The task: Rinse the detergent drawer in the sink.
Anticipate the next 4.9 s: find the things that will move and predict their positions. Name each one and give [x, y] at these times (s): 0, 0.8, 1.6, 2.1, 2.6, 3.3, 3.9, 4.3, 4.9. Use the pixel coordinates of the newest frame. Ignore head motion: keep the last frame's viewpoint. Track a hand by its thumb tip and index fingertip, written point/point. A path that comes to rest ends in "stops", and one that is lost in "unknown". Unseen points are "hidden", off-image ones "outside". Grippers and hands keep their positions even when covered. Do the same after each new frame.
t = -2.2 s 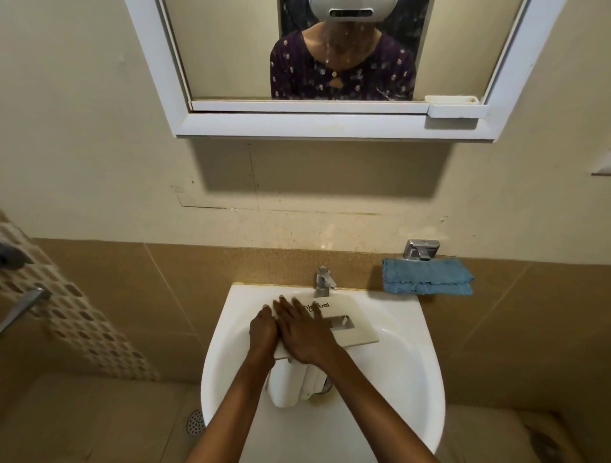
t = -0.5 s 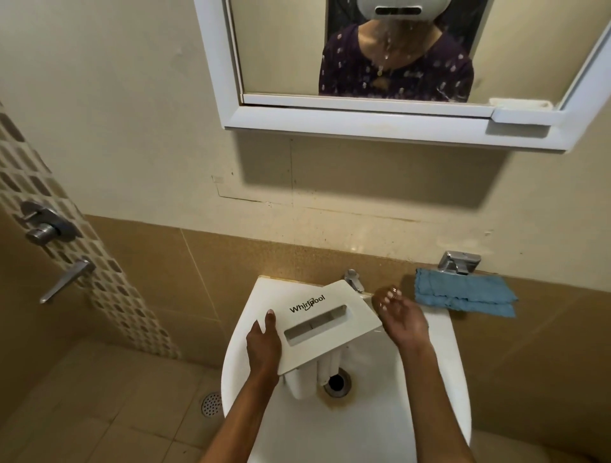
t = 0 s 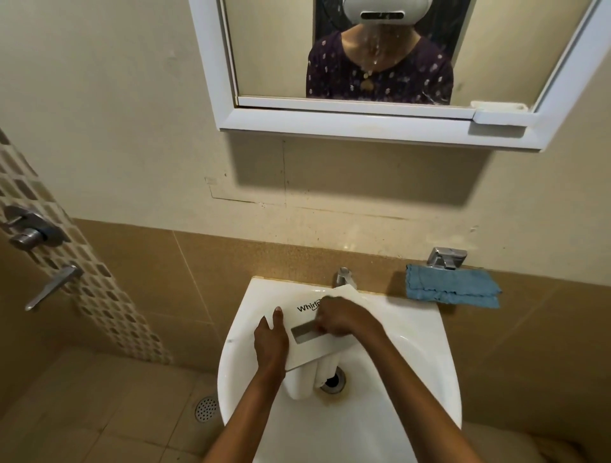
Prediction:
white Whirlpool detergent drawer: [317, 344] [322, 342] [317, 340] [307, 336] [300, 335] [316, 343] [319, 342] [309, 338] [303, 316]
left hand: [276, 306]/[278, 309] [280, 308]/[284, 308] [266, 307]/[268, 311] [252, 311]/[253, 317] [247, 313]/[248, 323] [266, 308]/[268, 314] [274, 305]/[275, 312] [261, 305]/[266, 310] [242, 318]/[243, 323]
right hand: [315, 322]/[318, 322] [302, 338]/[301, 336] [374, 294]/[369, 285] [327, 313]/[324, 313] [342, 323]/[338, 326] [327, 301]/[316, 309] [304, 334]/[290, 335] [364, 300]/[357, 296] [366, 317]/[356, 325]

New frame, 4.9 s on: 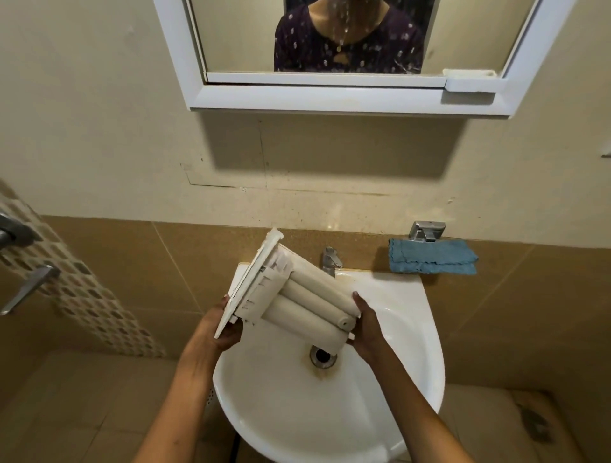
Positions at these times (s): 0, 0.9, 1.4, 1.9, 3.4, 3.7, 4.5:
white Whirlpool detergent drawer: [291, 296] [307, 332] [315, 339] [327, 340] [328, 342] [325, 340] [319, 345]
left hand: [231, 303]/[232, 307] [308, 322]/[295, 269] [311, 334]/[300, 302] [313, 343]/[299, 301] [318, 348]/[306, 321] [317, 343]/[307, 317] [317, 338]/[306, 321]
right hand: [352, 292]/[344, 302] [283, 285]/[300, 269] [285, 316]/[299, 296] [357, 289]/[346, 291] [338, 274]/[344, 267] [328, 300]/[315, 311] [321, 357]/[302, 344]

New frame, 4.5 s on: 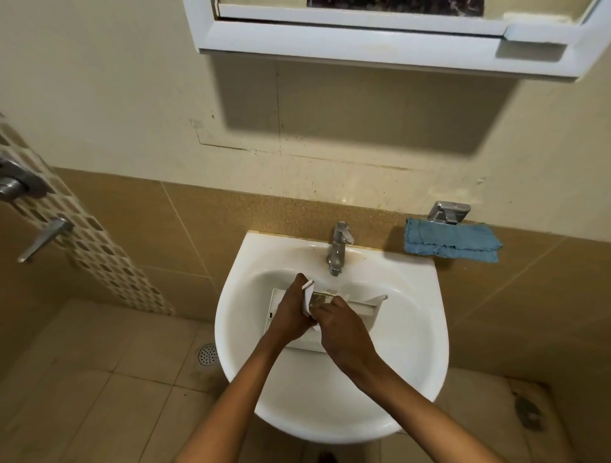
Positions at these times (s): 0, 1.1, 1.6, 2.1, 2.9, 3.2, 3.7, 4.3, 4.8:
white Whirlpool detergent drawer: [323, 320] [325, 319] [330, 316] [332, 310] [333, 308] [331, 308] [326, 312] [330, 312] [332, 313]
left hand: [321, 313]/[311, 295] [324, 312]/[315, 286] [321, 316]/[312, 293] [321, 313]/[301, 284] [320, 308]/[304, 280] [321, 306]/[309, 273] [323, 307]/[313, 278] [322, 312]/[307, 280] [319, 320]/[298, 293]
right hand: [323, 332]/[305, 317] [320, 318]/[312, 306] [367, 269]/[354, 270] [343, 279]/[334, 279] [370, 255]/[374, 250] [343, 256]/[336, 269] [333, 300]/[335, 285] [370, 272]/[357, 278] [342, 280]/[334, 276]

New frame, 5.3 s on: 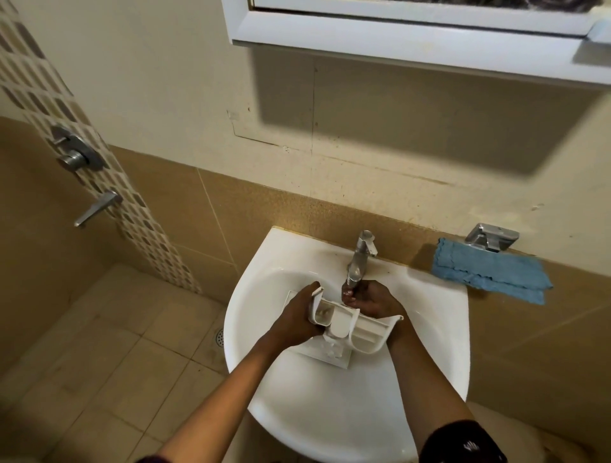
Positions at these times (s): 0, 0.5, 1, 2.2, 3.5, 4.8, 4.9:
white Whirlpool detergent drawer: [342, 327] [340, 326] [338, 325] [340, 327] [340, 330] [316, 307] [318, 309]
left hand: [325, 330]/[310, 297] [331, 328]/[315, 294] [331, 324]/[321, 290] [336, 329]/[325, 288] [337, 328]/[333, 295] [338, 372]/[363, 331] [355, 376]/[355, 331]
right hand: [352, 291]/[351, 284] [388, 280]/[397, 276] [372, 316]/[367, 304] [383, 330]/[375, 312] [373, 345]/[372, 312] [382, 332]/[376, 320] [384, 333]/[380, 319]

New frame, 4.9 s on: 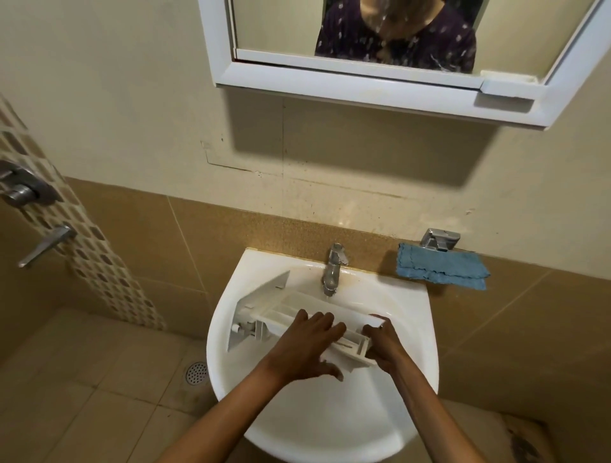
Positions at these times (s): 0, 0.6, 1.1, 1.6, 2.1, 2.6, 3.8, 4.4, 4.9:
white Whirlpool detergent drawer: [301, 320] [322, 328] [322, 328] [320, 330] [320, 327] [317, 332] [316, 337] [317, 331] [316, 339]
left hand: [342, 376]/[338, 334] [280, 305]/[273, 315] [278, 310]/[274, 314] [280, 311]/[277, 311] [285, 305]/[276, 304] [278, 324]/[280, 329] [279, 325]/[282, 326] [278, 325]/[278, 326] [289, 323]/[285, 329]
right hand: [362, 335]/[357, 323] [370, 315]/[369, 301] [368, 310]/[369, 298] [364, 311]/[368, 303] [373, 303]/[373, 292] [330, 303]/[323, 298] [317, 311]/[308, 305] [339, 310]/[328, 307] [319, 314]/[310, 306]

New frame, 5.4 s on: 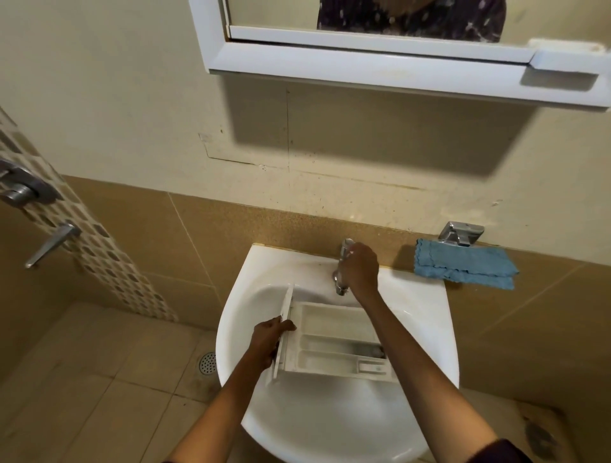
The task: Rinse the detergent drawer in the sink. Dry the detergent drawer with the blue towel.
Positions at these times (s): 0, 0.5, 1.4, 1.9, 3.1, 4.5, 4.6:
white Whirlpool detergent drawer: [332, 342] [313, 336] [305, 294] [318, 264] [310, 272] [23, 344] outside
chrome tap handle: [349, 249] [351, 250] hidden hidden hidden [334, 274] [334, 274]
left hand: [295, 329]/[295, 326] [294, 316]/[273, 297] [312, 294]/[310, 249] [321, 219]/[290, 173] [261, 221]/[270, 221] outside outside
right hand: [349, 260]/[351, 253] [351, 261]/[352, 263] [324, 230]/[334, 256] [368, 199]/[360, 216] [363, 217]/[353, 226] [49, 193]/[41, 227] [23, 251]/[17, 270]

